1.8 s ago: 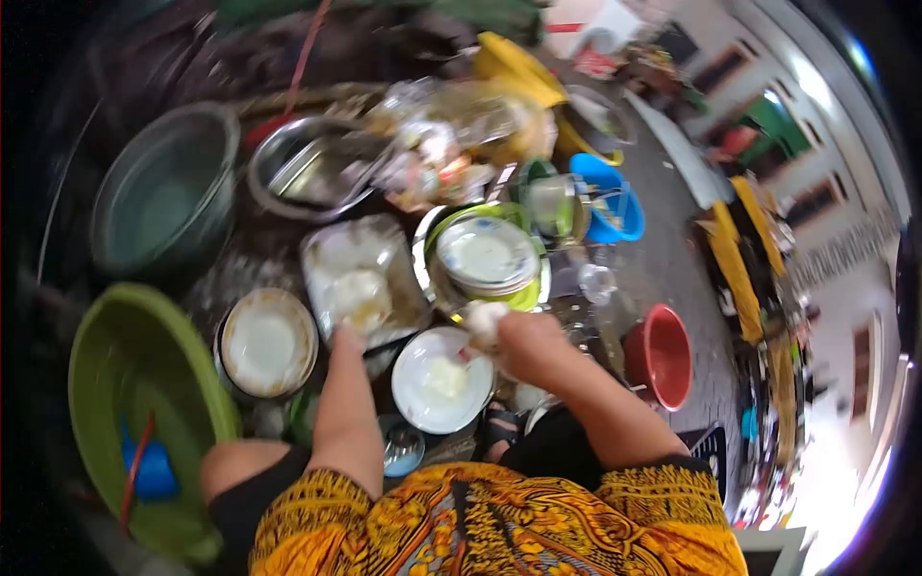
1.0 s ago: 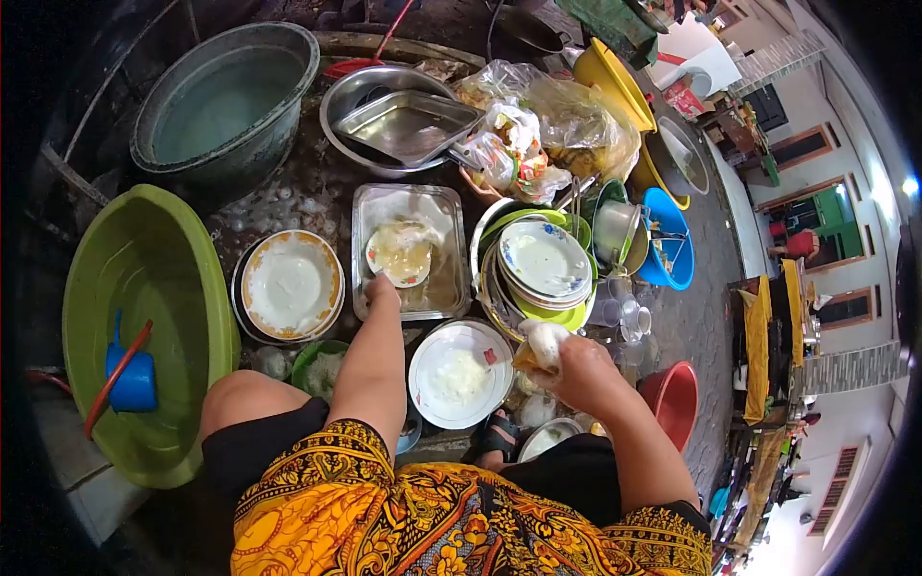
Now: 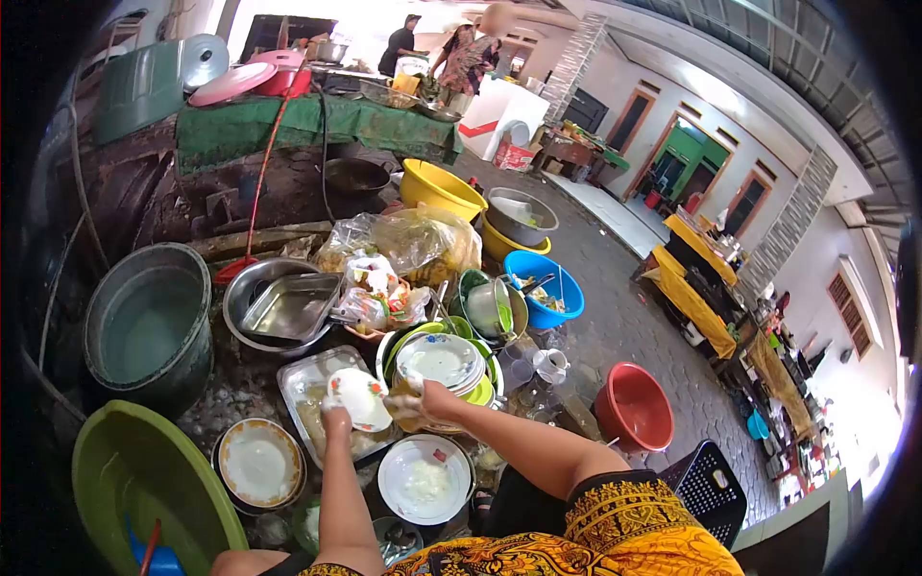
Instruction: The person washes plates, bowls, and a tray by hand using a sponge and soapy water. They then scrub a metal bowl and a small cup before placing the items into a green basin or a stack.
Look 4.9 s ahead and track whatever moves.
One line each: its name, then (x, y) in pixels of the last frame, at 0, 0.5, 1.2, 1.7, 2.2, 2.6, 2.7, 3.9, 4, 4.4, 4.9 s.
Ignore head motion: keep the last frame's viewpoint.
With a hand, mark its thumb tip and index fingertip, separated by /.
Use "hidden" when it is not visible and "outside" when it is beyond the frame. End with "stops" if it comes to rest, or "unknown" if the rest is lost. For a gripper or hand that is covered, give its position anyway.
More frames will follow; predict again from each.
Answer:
soapy yellow sponge: (406, 410) (364, 399) (387, 382) (381, 375) (385, 364) (394, 370) (405, 367) (394, 413) (396, 411) (412, 418) (423, 380)
small white bowl with red flowers: (359, 399) (389, 403) (371, 403) (371, 400) (369, 400) (369, 401) (375, 400) (356, 388) (354, 389) (362, 389) (363, 512)
left hand: (337, 395)/(338, 390) (348, 390)/(365, 387) (338, 391)/(354, 386) (334, 386)/(351, 378) (336, 383)/(349, 377) (344, 391)/(348, 380) (350, 393)/(351, 379) (337, 388)/(327, 380) (336, 387)/(326, 378) (346, 386)/(339, 374) (362, 494)/(363, 488)
right hand: (402, 388)/(393, 395) (372, 419)/(377, 409) (391, 406)/(392, 402) (395, 408)/(396, 403) (396, 396)/(399, 395) (402, 390)/(410, 386) (400, 376)/(411, 371) (385, 416)/(381, 411) (383, 412)/(380, 407) (386, 383)/(375, 390) (420, 360)/(412, 369)

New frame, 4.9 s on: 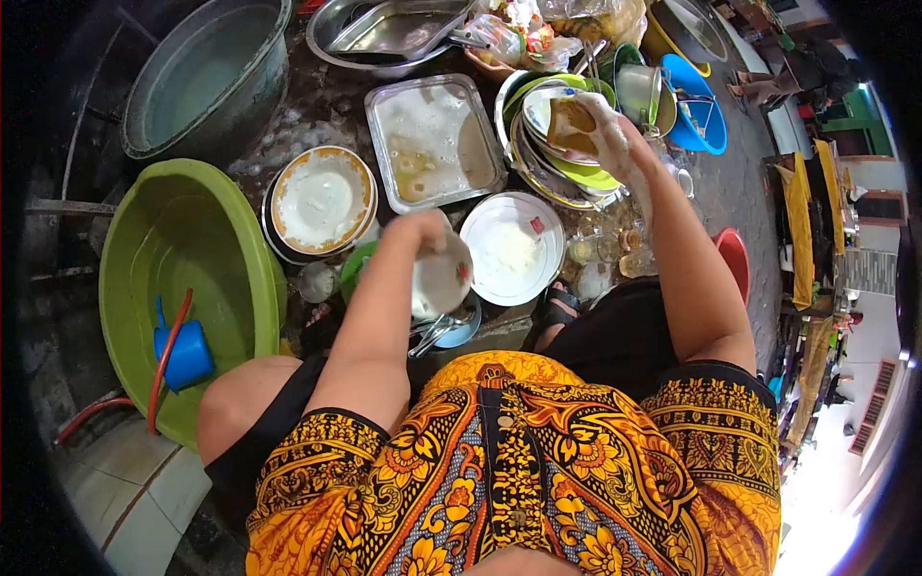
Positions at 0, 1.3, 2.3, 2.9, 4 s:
soapy yellow sponge: (573, 127) (608, 125) (591, 137) (675, 177) (635, 303)
small white bowl with red flowers: (432, 275) (454, 307) stops
white plate with blue flowers: (545, 112) (545, 112) (526, 118) (406, 162) (421, 150)
left hand: (437, 251)/(440, 243) (521, 128)/(523, 127) (515, 134)/(510, 122) (405, 167)/(400, 156) (451, 157)/(449, 141)
right hand: (581, 100)/(562, 109) (609, 118)/(612, 125) (591, 133)/(593, 128) (681, 172)/(680, 167) (638, 303)/(634, 297)

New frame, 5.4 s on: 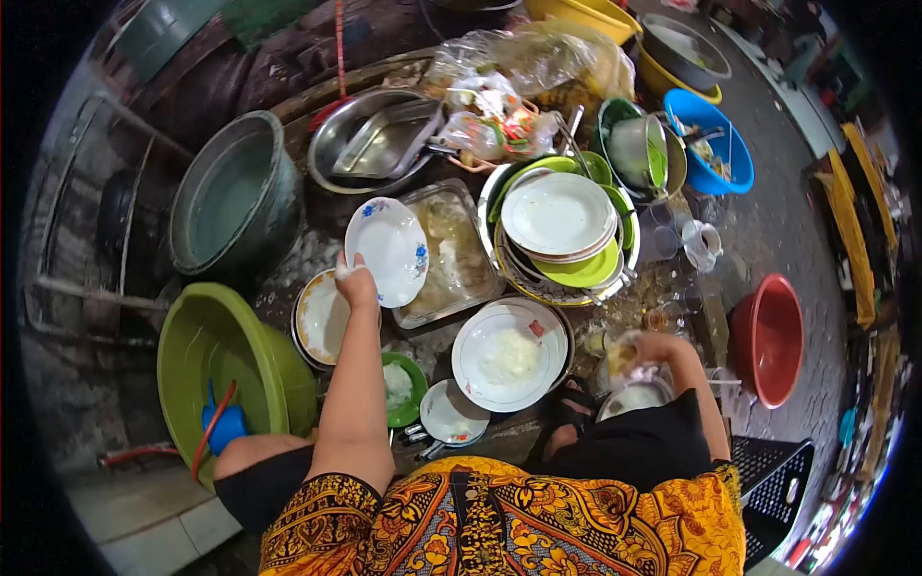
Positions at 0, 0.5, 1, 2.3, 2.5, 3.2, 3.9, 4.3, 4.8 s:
soapy yellow sponge: (621, 356) (428, 235) (414, 231) (417, 296) (445, 230) (396, 301) (437, 248) (392, 278) (400, 282)
white plate with blue flowers: (386, 252) (435, 257) (409, 261) (412, 262) (406, 263) (398, 268) (416, 264) (417, 264) (406, 257)
left hand: (359, 256)/(352, 252) (374, 256)/(392, 251) (357, 261)/(369, 256) (365, 267)/(387, 263) (358, 263)/(374, 261) (350, 266)/(369, 266) (361, 267)/(381, 260) (363, 267)/(385, 262) (351, 261)/(373, 254)
right hand: (631, 377)/(626, 363) (432, 265)/(413, 229) (421, 263)/(429, 262) (434, 307)/(439, 302) (442, 252)/(452, 254) (399, 311)/(399, 298) (432, 280)/(435, 275) (397, 292)/(401, 285) (408, 299)/(412, 284)

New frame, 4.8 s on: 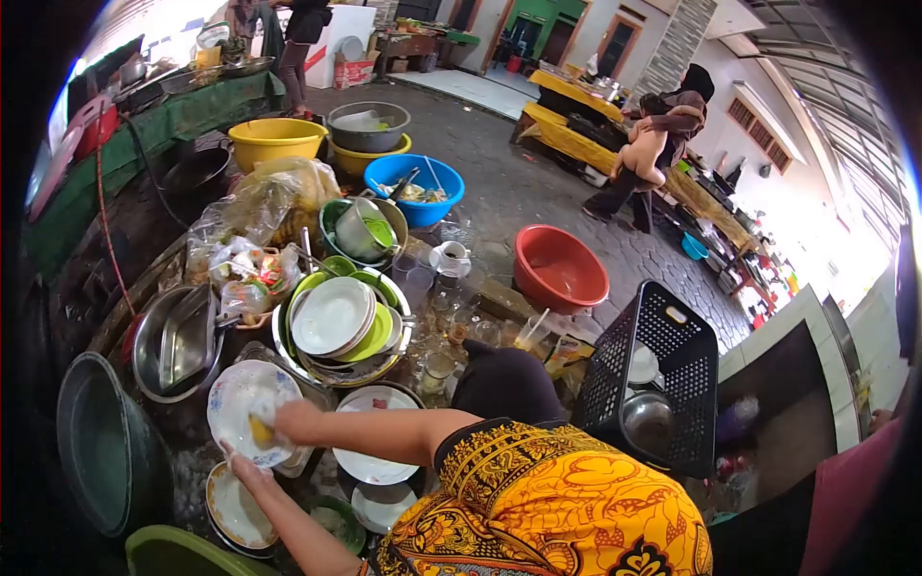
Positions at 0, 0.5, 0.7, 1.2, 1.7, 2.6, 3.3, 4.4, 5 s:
soapy yellow sponge: (264, 429) (274, 407) (248, 416) (242, 397) (263, 368) hidden (258, 449) (262, 393) (279, 400)
white plate with blue flowers: (255, 413) (260, 421) (273, 412) (274, 410) (257, 417) (247, 407) (260, 418) (225, 415) (234, 407)
left hand: (222, 439)/(233, 427) (224, 444)/(237, 430) (231, 439)/(242, 425) (230, 440)/(241, 425) (222, 440)/(229, 430) (245, 431)/(248, 424) (228, 446)/(237, 438) (217, 448)/(219, 436) (222, 436)/(214, 429)
right hand: (277, 436)/(272, 426) (287, 427)/(284, 422) (271, 430)/(271, 426) (261, 420)/(264, 418) (270, 388)/(271, 381) (255, 389)/(245, 401) (276, 455)/(275, 447) (255, 401)/(256, 390) (264, 403)/(262, 391)

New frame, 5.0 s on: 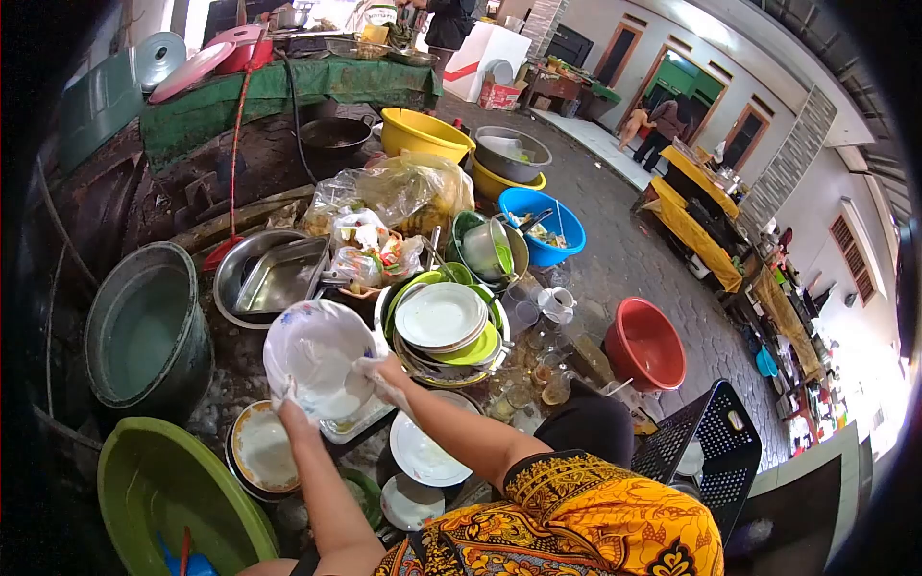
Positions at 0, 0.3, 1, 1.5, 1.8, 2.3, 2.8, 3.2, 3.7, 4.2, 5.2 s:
soapy yellow sponge: (370, 370) (382, 367) (363, 378) (361, 382) (370, 374) hidden hidden hidden (353, 335) (333, 411) (440, 320)
white plate with blue flowers: (320, 359) (328, 359) (320, 354) (315, 357) (319, 364) (323, 365) (327, 365) (340, 369) (304, 367) (347, 384) (264, 437)
left hand: (295, 379)/(287, 369) (296, 377)/(293, 365) (302, 379)/(290, 367) (292, 378)/(282, 367) (287, 378)/(277, 366) (313, 381)/(311, 370) (317, 380)/(319, 372) (332, 382)/(339, 373) (292, 393)/(298, 383) (305, 392)/(309, 387) (291, 481)/(286, 477)
right hand: (356, 367)/(356, 355) (369, 363)/(367, 351) (359, 361)/(358, 349) (353, 371)/(349, 358) (359, 365)/(358, 352) (352, 348)/(338, 353) (354, 354)/(345, 362) (354, 340)/(340, 347) (349, 344)/(350, 343) (348, 413)/(346, 406) (438, 339)/(445, 324)

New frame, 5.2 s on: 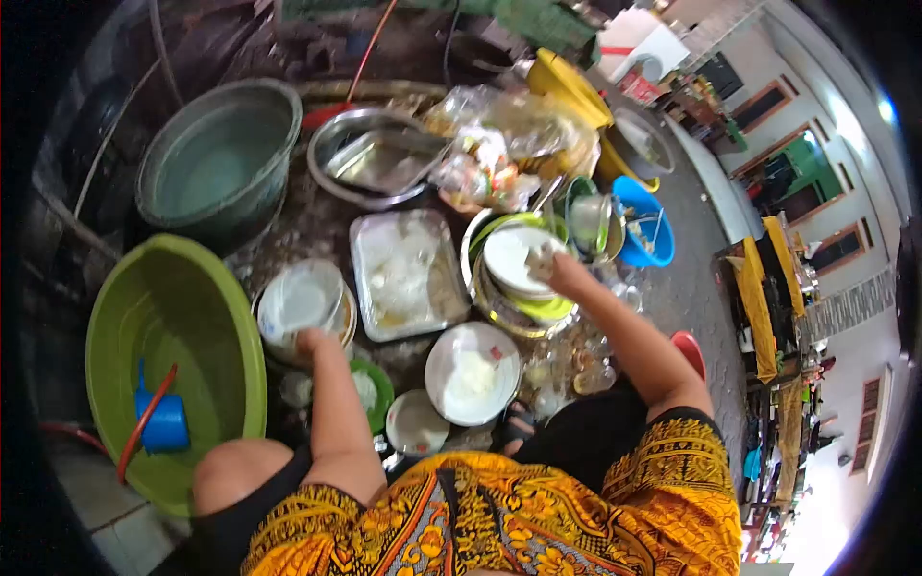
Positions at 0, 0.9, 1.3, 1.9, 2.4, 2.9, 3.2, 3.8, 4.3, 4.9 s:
soapy yellow sponge: (540, 264) (515, 276) (520, 272) (521, 266) (537, 261) (476, 256) (433, 299) (425, 295) (423, 296) (452, 259)
plain white plate: (520, 256) (520, 256) (520, 256) (531, 251) (528, 251) (456, 267) (433, 267) (410, 277) stops
left hand: (311, 356)/(306, 350) (329, 332)/(341, 329) (350, 346)/(353, 330) (497, 257)/(505, 266) (511, 251)/(515, 248) (439, 264)/(438, 250) (402, 261)/(400, 254) (361, 268)/(368, 265) (357, 271)/(373, 270) (366, 272)/(378, 270)
right hand: (532, 280)/(542, 270) (526, 288)/(525, 281) (530, 284)/(531, 283) (536, 279)/(538, 277) (536, 278)/(547, 273) (481, 280)/(484, 276) (445, 304)/(453, 300) (438, 309)/(445, 306) (439, 311)/(442, 307) (453, 286)/(457, 286)

